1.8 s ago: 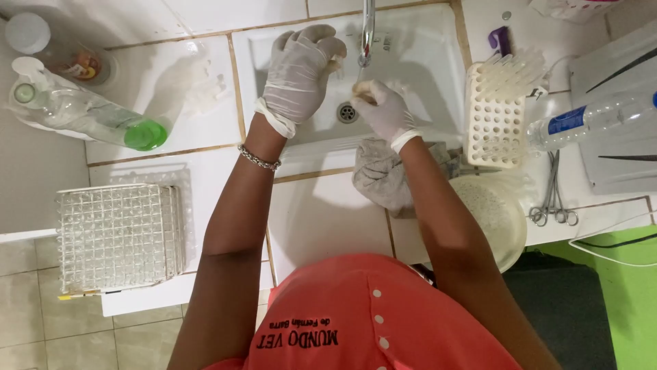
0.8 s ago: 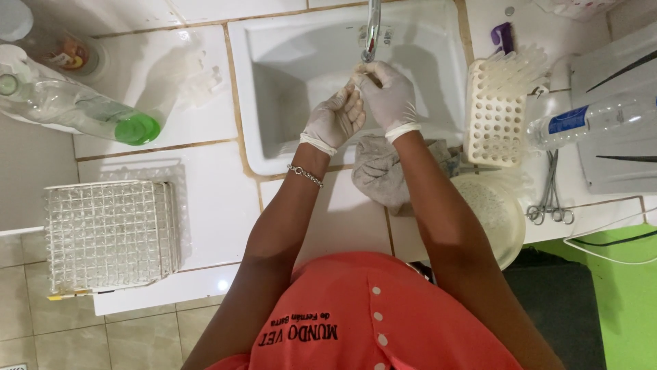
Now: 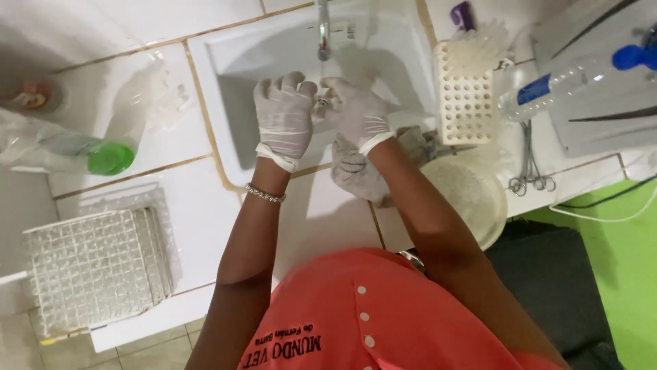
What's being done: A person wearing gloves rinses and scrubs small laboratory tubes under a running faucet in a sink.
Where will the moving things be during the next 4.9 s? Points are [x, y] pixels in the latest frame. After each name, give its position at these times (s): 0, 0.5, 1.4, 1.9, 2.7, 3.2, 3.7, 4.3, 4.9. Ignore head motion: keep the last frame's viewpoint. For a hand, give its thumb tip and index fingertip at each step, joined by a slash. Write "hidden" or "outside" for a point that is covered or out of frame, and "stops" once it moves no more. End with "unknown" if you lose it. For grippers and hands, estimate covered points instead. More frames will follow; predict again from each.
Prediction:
small clear test tube: [319, 95] [328, 80] [403, 80] [498, 112] [492, 114] hidden hidden hidden hidden
left hand: [319, 104]/[311, 91] [337, 102]/[327, 90] [341, 113]/[336, 106] [308, 119]/[307, 115] [301, 121]/[299, 117] [277, 127]/[275, 116] [197, 127]/[187, 117] [184, 127]/[181, 123] [321, 94]/[324, 88]
right hand: [320, 112]/[321, 84] [334, 106]/[333, 68] [407, 82]/[403, 77] [520, 110]/[513, 102] [511, 104]/[505, 102] [493, 95]/[495, 87] [334, 95]/[330, 93] [318, 93]/[316, 92] [318, 81]/[318, 70]

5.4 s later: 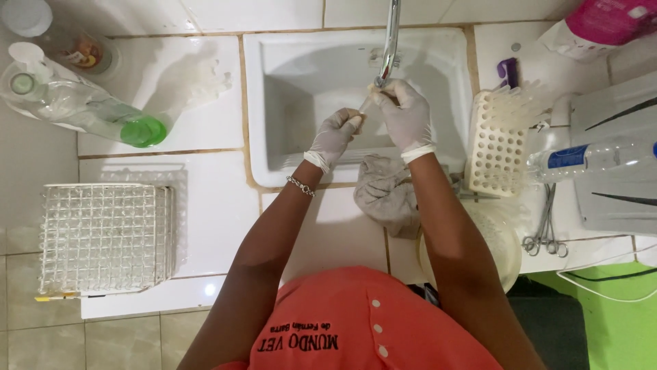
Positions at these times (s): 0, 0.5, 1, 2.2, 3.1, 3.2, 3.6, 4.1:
small clear test tube: [365, 105] [363, 97] [371, 96] [361, 102] [381, 103] [381, 105] [406, 108] [411, 100]
left hand: [358, 120]/[363, 118] [360, 92]/[357, 82] [371, 95]/[374, 86] [357, 113]/[359, 111] [387, 110]/[388, 106] [388, 111]/[387, 105] [363, 122]/[372, 123] [377, 115]/[376, 101]
right hand: [373, 95]/[376, 90] [371, 110]/[373, 102] [372, 111]/[370, 104] [366, 92]/[371, 89] [378, 112]/[385, 98] [378, 109]/[380, 95] [425, 106]/[423, 97] [433, 101]/[432, 93]

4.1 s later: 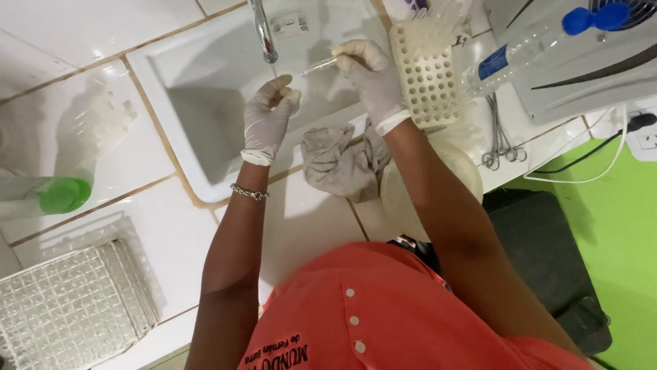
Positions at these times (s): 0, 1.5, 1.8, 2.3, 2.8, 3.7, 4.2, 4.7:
small clear test tube: [319, 67] [308, 64] [309, 65] [331, 83] [444, 70] [443, 98] hidden hidden
left hand: [296, 94]/[291, 79] [279, 101]/[280, 88] [281, 102]/[278, 88] [283, 105]/[281, 94] [281, 116]/[281, 111] [262, 123]/[264, 116] [273, 137]/[273, 129] [155, 143]/[154, 146]
right hand: [341, 60]/[337, 52] [316, 49]/[309, 40] [321, 49]/[312, 40] [333, 80]/[332, 77] [459, 56]/[449, 52] [454, 82]/[452, 89] [464, 87]/[470, 94] [402, 82]/[406, 66]

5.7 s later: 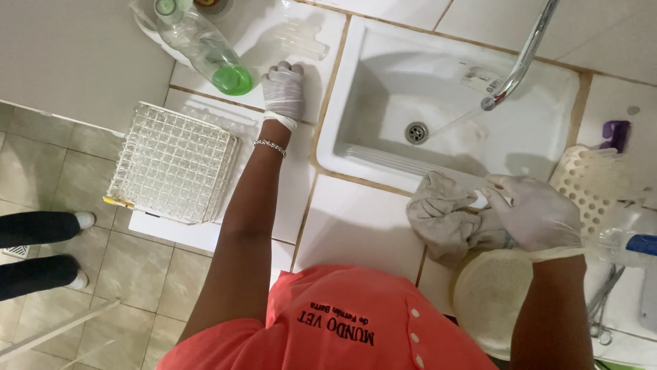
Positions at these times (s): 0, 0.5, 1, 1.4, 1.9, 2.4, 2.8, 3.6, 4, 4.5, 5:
small clear test tube: hidden [459, 116] [463, 110] [463, 112] [462, 114] [462, 115] [458, 111] [468, 110] [469, 119] [475, 112] [468, 113]
left hand: [294, 84]/[294, 71] [452, 118]/[464, 115] [455, 117]/[466, 113] [458, 101]/[458, 99] [468, 112]/[471, 106] [463, 111]/[473, 102] [433, 119]/[444, 110] [448, 118]/[450, 113] [466, 110]/[472, 100] [465, 107]/[469, 100] [463, 137]/[464, 121]
right hand: [486, 186]/[490, 176] [468, 123]/[472, 111] [469, 111]/[474, 103] [472, 122]/[472, 119] [461, 129]/[448, 128] [457, 123]/[450, 127] [473, 112]/[484, 100] [493, 118]/[495, 101] [464, 128]/[467, 122] [483, 126]/[485, 118] [478, 121]/[486, 109]

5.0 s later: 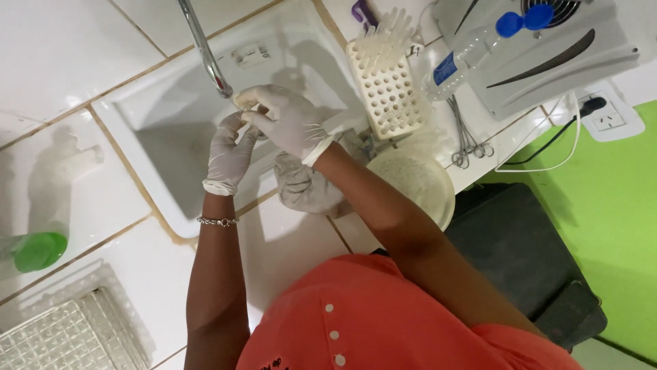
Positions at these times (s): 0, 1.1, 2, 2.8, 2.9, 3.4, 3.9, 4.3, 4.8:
small clear test tube: hidden hidden hidden hidden hidden hidden [231, 118] [238, 105] [239, 103]
left hand: [261, 124]/[252, 111] [248, 134]/[247, 123] [236, 135]/[238, 127] [114, 180]/[111, 173] [91, 191]/[82, 171] [102, 177]/[93, 168] [234, 124]/[238, 113] [240, 111]/[245, 102] [230, 111]/[233, 105]
right hand: [242, 113]/[236, 101] [363, 70]/[350, 75] [427, 47]/[431, 31] [297, 104]/[304, 66] [274, 126]/[287, 101] [261, 146]/[269, 120] [240, 120]/[226, 106] [241, 107]/[237, 101] [248, 97]/[244, 94]

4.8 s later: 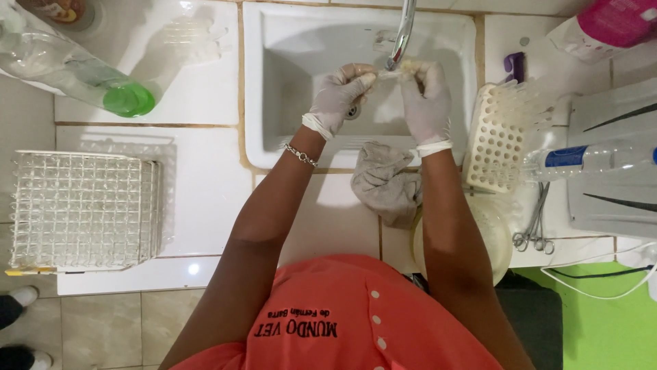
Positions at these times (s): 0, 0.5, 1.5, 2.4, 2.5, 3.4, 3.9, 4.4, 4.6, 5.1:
small clear test tube: [388, 75] [381, 90] [384, 86] [407, 99] [388, 99] hidden hidden hidden hidden hidden
left hand: [371, 77]/[376, 73] [386, 85]/[383, 79] [366, 103]/[368, 97] [340, 117]/[341, 121] [341, 118]/[340, 125] stops
right hand: [406, 75]/[404, 70] [373, 101]/[370, 105] [406, 81]/[407, 71] [409, 99]/[409, 100] [389, 99]/[387, 100] [375, 114]/[385, 120] [382, 126]/[395, 129] [447, 121]/[449, 119] [520, 117]/[514, 112] [520, 123]/[515, 125]

